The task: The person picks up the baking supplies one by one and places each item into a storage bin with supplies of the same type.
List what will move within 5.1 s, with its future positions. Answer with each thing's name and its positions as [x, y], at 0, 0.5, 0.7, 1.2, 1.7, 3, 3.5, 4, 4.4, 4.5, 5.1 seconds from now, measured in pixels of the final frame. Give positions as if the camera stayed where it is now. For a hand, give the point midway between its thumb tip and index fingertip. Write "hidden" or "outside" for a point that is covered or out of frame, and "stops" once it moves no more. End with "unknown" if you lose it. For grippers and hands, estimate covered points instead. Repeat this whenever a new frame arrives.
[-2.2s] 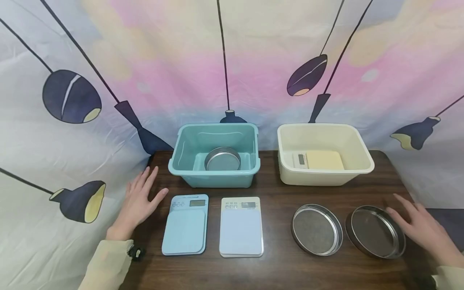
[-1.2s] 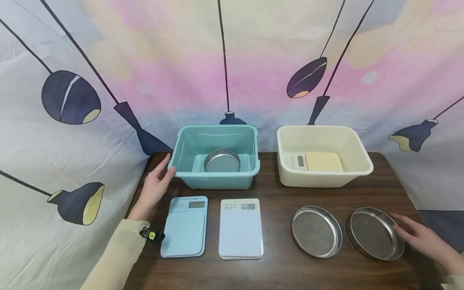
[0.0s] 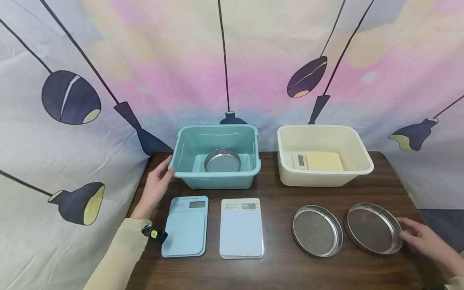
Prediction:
round metal sieve: [373, 229] [375, 222] [373, 220] [367, 218] [359, 214] [332, 184] [321, 170] [307, 161] [294, 151] [291, 149] [270, 139]
right hand: [394, 226] [392, 220] [391, 219] [385, 215] [377, 210] [350, 173] [338, 159] [323, 150] [310, 139] [306, 136] [284, 126]

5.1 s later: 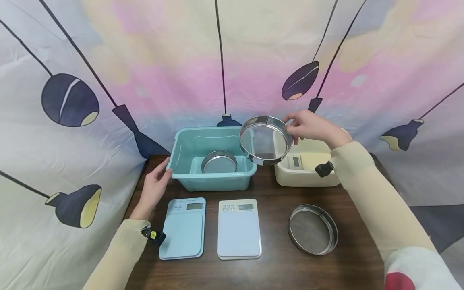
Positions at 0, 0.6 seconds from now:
round metal sieve: [266, 140] [247, 135]
right hand: [279, 127] [260, 120]

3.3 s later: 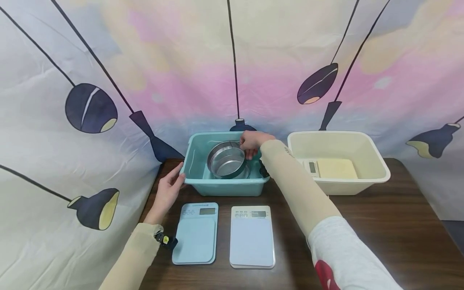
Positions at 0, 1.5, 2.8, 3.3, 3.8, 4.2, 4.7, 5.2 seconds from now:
right hand: [235, 149] [239, 140] [268, 154] [283, 165] [302, 179] [319, 193] [336, 209] [346, 221]

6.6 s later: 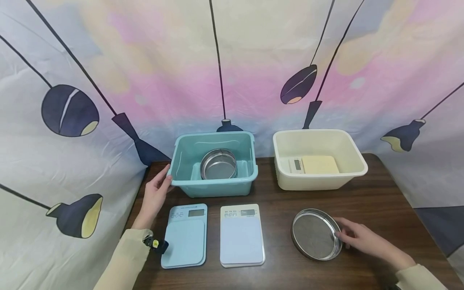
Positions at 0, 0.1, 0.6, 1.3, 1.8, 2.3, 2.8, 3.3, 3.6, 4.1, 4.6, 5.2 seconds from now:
round metal sieve: [317, 234] [317, 235] [317, 235] [316, 235] [314, 231] [312, 225] [304, 218] [298, 210] [294, 205] [288, 196] [280, 185] [271, 173]
right hand: [328, 228] [328, 229] [329, 230] [329, 229] [328, 225] [324, 217] [317, 207] [309, 198] [305, 191] [298, 180] [292, 169] [282, 158]

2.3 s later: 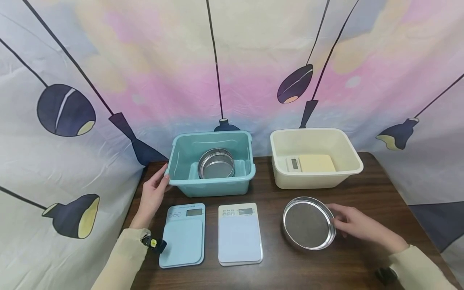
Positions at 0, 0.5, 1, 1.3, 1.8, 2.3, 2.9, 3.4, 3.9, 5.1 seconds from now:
round metal sieve: [309, 223] [301, 215] [295, 208] [291, 203] [286, 193] [277, 183] [268, 171] [256, 164] [247, 153] [226, 144]
right hand: [321, 215] [314, 205] [306, 196] [302, 189] [295, 178] [289, 168] [279, 156] [267, 147] [258, 137] [237, 129]

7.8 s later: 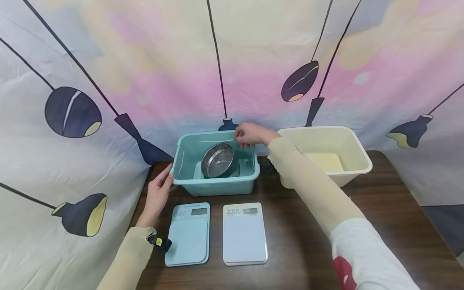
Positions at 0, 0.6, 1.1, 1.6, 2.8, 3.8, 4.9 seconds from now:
left hand: [167, 169] [167, 169] [166, 169] [166, 169] [166, 169] [166, 171] [199, 202]
right hand: [229, 139] [242, 140] [259, 141] [279, 146] [356, 158] [364, 158] [363, 159]

